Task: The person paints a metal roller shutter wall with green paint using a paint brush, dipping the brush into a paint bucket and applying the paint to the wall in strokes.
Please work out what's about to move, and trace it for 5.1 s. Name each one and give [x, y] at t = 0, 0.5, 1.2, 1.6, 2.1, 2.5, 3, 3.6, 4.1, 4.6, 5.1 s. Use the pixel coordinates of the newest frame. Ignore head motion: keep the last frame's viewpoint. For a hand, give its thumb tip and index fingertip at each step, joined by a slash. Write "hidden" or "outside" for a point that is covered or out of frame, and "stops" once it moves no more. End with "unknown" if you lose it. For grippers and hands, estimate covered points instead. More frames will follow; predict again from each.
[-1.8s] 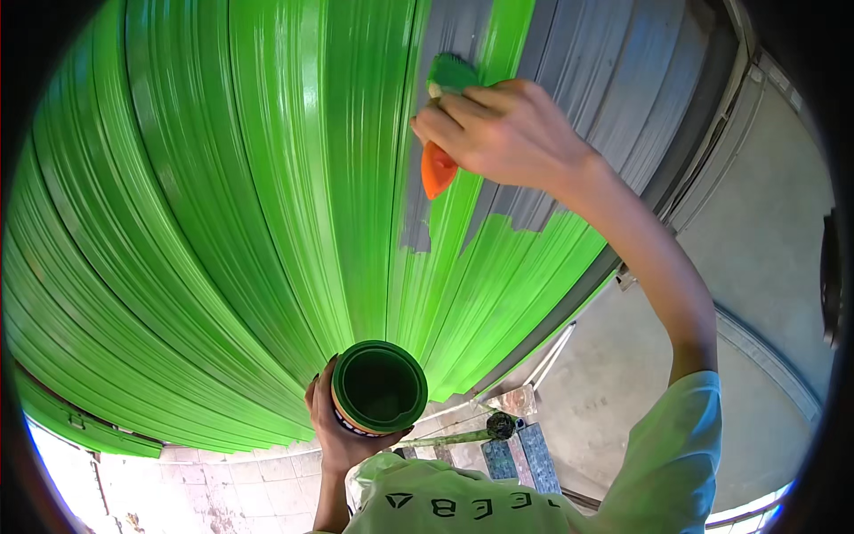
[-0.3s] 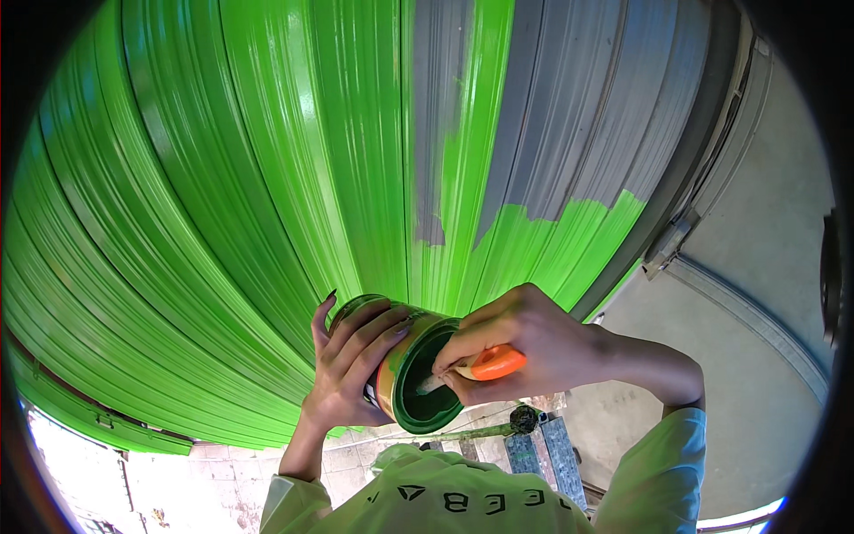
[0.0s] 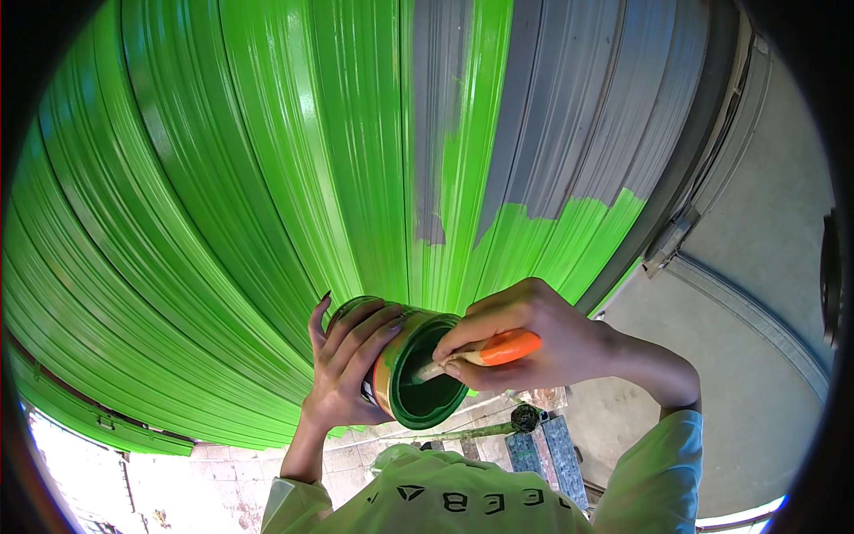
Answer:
paint brush with orange-tipped handle: [456, 360] [470, 363] [459, 366] [455, 369] [452, 362] [437, 265] [439, 277] [442, 288] [436, 197] [433, 68] [442, 150]
open can of green paint: [398, 362] [402, 353] [415, 339] [411, 340] [407, 339] [399, 349] [390, 360] [379, 367] [383, 369] [387, 371] [392, 369]
left hand: [416, 391]/[401, 324] [424, 382]/[374, 325] [438, 363]/[376, 317] [439, 363]/[374, 319] [433, 363]/[367, 320] [425, 375]/[361, 333] [416, 388]/[352, 343] [406, 392]/[341, 350] unknown
right hand: [462, 374]/[454, 359] [476, 382]/[470, 371] [471, 379]/[455, 367] [470, 392]/[456, 383] [464, 388]/[462, 376] [434, 288]/[432, 276] [430, 299]/[426, 292] [435, 310]/[431, 303] [413, 242]/[422, 223] [436, 72]/[408, 70] [450, 155]/[419, 152]

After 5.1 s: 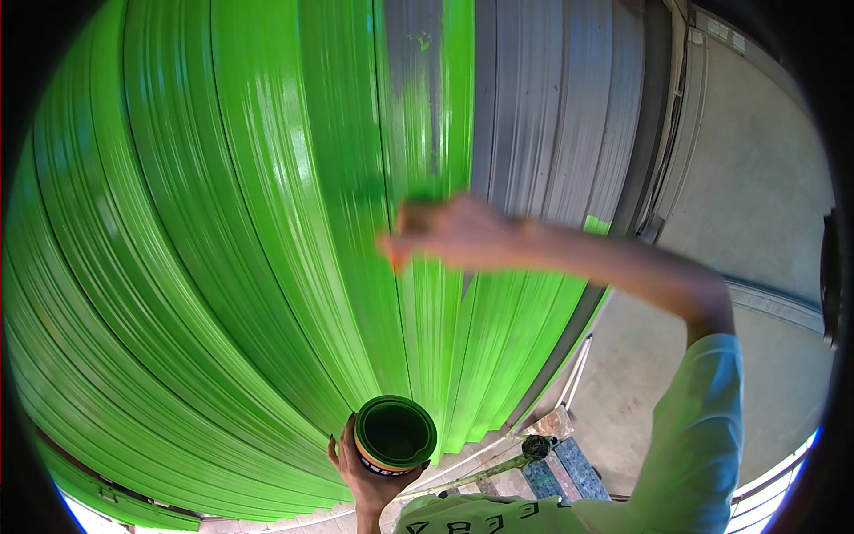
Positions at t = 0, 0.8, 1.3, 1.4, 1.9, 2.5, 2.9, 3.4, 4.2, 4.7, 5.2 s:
paint brush with orange-tipped handle: [411, 230] [383, 53] [430, 135] [417, 148] outside outside [406, 15] [534, 379] [491, 470] [515, 391] [526, 339]
open can of green paint: [394, 437] [398, 434] [398, 434] [396, 432] [394, 431] [401, 427] [413, 418] [424, 407] [434, 411] [441, 413] [421, 364]
left hand: [425, 461]/[357, 420] [424, 459]/[359, 416] [426, 456]/[362, 415] [425, 454]/[362, 412] [414, 456]/[361, 419] [423, 451]/[369, 412] [447, 447]/[378, 391] [445, 445]/[385, 367] unknown
right hand: [419, 233]/[390, 236] [387, 69]/[359, 59] [422, 132]/[398, 141] [424, 159]/[401, 159] outside unknown

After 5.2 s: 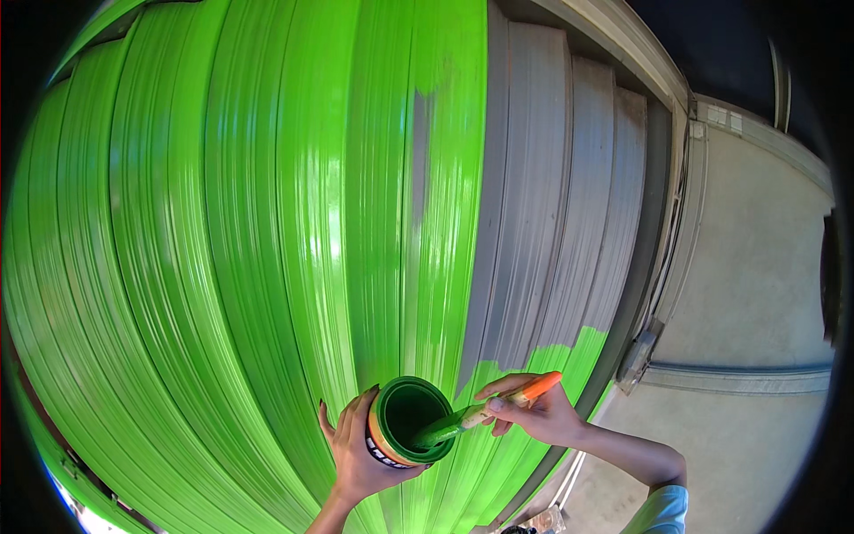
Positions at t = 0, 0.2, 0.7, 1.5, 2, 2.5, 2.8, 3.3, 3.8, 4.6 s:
paint brush with orange-tipped handle: [488, 410] [488, 386] [486, 397] [474, 443] [419, 127] [417, 43] [409, 147] [435, 62] [409, 173] [474, 8]
open can of green paint: [408, 423] [404, 415] [404, 417] [414, 414] [412, 427] [413, 435] [414, 438] [417, 441] [417, 448] [416, 449]
left hand: [430, 462]/[379, 393] [429, 453]/[369, 385] [432, 454]/[370, 388] [449, 452]/[378, 384] [438, 464]/[380, 400] [435, 471]/[383, 410] [435, 473]/[384, 412] [437, 478]/[391, 416] [435, 483]/[390, 421] [435, 489]/[389, 418]
right hand: [490, 402]/[483, 400] [499, 373]/[492, 376] [518, 379]/[502, 385] [472, 445]/[468, 420] [409, 138]/[424, 124] [401, 53]/[407, 31] [410, 156]/[418, 149] [424, 93]/[437, 90] [408, 176]/[418, 176] [459, 10]/outside

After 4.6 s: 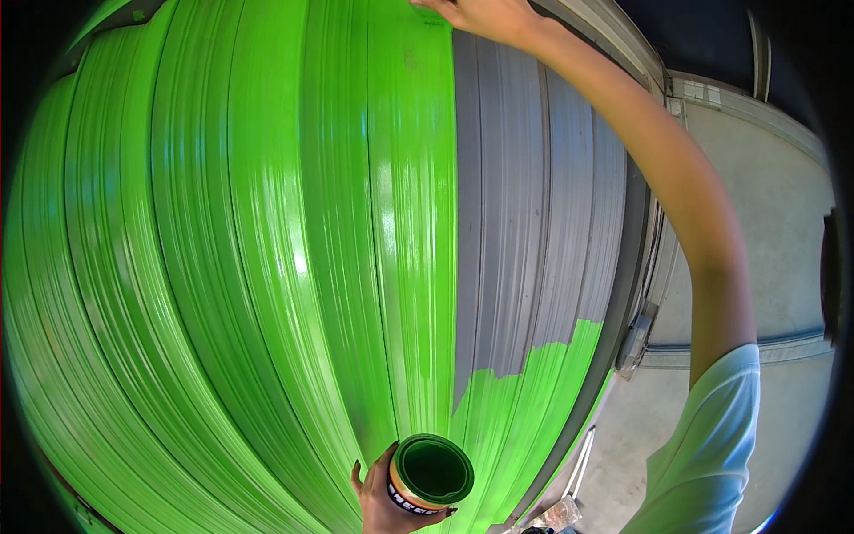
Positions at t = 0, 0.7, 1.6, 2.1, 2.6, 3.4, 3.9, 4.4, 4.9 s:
paint brush with orange-tipped handle: [430, 9] outside [462, 269] [451, 333] [467, 353] [524, 440] [485, 476] [486, 466] [491, 466]
open can of green paint: [428, 475] [426, 476] [417, 481] [412, 489] [401, 489] [421, 480] [433, 473] [434, 475] [448, 480]
left hand: [454, 510]/[397, 449] [449, 509]/[396, 449] [440, 515]/[388, 457] [438, 521]/[382, 463] [420, 520]/[372, 466] [429, 507]/[401, 447] [445, 495]/[440, 443] [447, 498]/[438, 442] [459, 510]/[429, 457]
right hand: [413, 13]/outside [376, 8]/outside [459, 256]/[467, 248] [466, 328]/[459, 320] [466, 360]/[464, 346] [540, 428]/[529, 428] [473, 481]/[479, 472] [475, 473]/[480, 470] [509, 452]/[497, 456]

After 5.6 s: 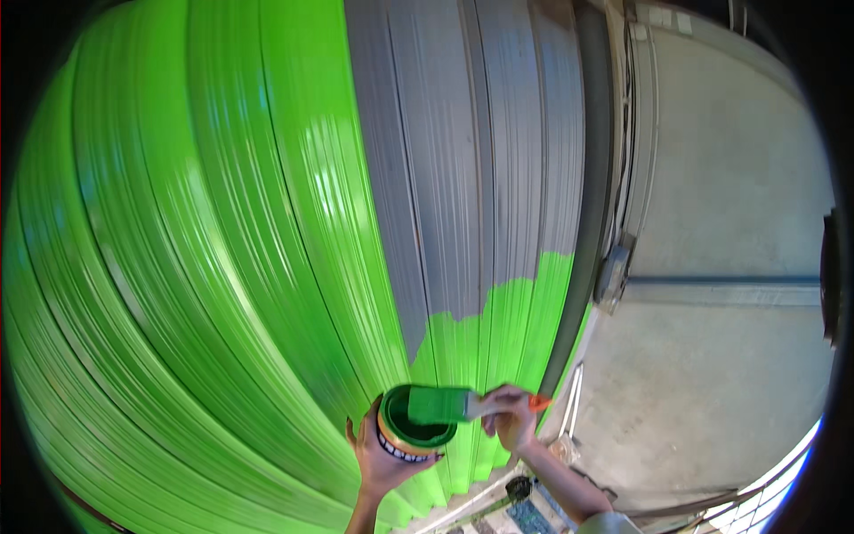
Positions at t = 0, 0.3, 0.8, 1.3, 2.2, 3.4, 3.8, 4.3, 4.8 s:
paint brush with orange-tipped handle: [479, 405] [473, 390] [466, 61] [461, 280] [456, 356] [422, 65] outside outside [450, 171]
open can of green paint: [415, 423] [408, 415] [399, 421] [391, 446] [392, 458] [396, 452] [398, 435] [392, 434] [404, 440]
left hand: [441, 457]/[390, 403] [433, 446]/[381, 394] [427, 454]/[374, 400] [420, 475]/[370, 425] [417, 492]/[365, 435] [418, 487]/[368, 433] [421, 479]/[372, 430] [416, 477]/[367, 429] [424, 482]/[378, 431]
right hand: [499, 402]/[482, 406] [498, 384]/[470, 378] [477, 58]/[454, 53] [456, 268]/[449, 260] [458, 354]/[448, 344] [411, 57]/[417, 64] outside outside [445, 177]/[441, 176]

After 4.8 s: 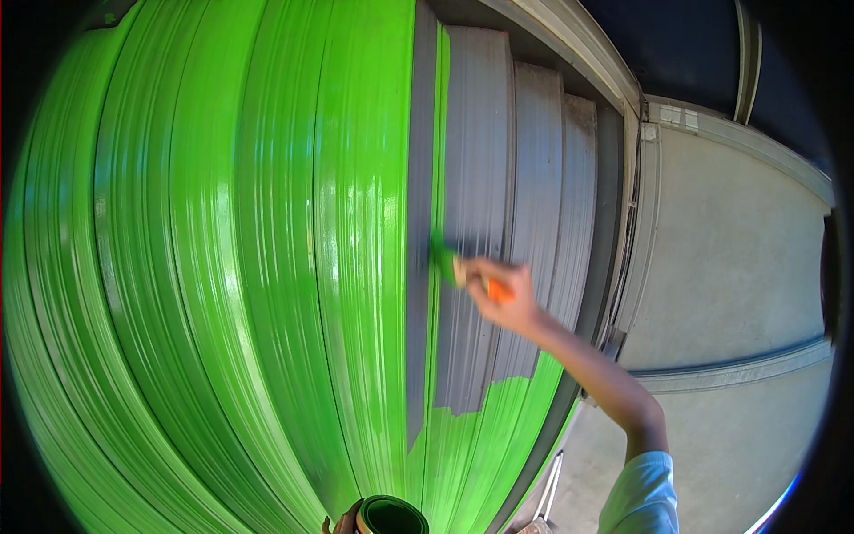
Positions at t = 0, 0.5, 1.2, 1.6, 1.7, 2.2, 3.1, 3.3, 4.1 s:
paint brush with orange-tipped handle: [471, 272] [482, 67] [462, 408] [483, 35] [475, 18] [473, 63] [443, 409] [443, 451] [450, 526]
open can of green paint: [391, 517] [394, 521] [387, 529] [389, 520] [387, 518] [388, 515] [410, 521] [402, 527] [393, 528]
left hand: outside/[365, 506] outside/[367, 507] outside/[361, 518] outside/[364, 514] outside/[361, 513] outside/[361, 505] outside/[381, 491] outside/[376, 498] outside/[394, 495]
right hand: [466, 277]/[463, 275] [477, 68]/[472, 70] [455, 408]/[457, 404] [480, 29]/[480, 25] [471, 14]/[471, 14] [470, 54]/[466, 59] [446, 417]/[442, 407] [447, 458]/[442, 451] outside/[444, 530]

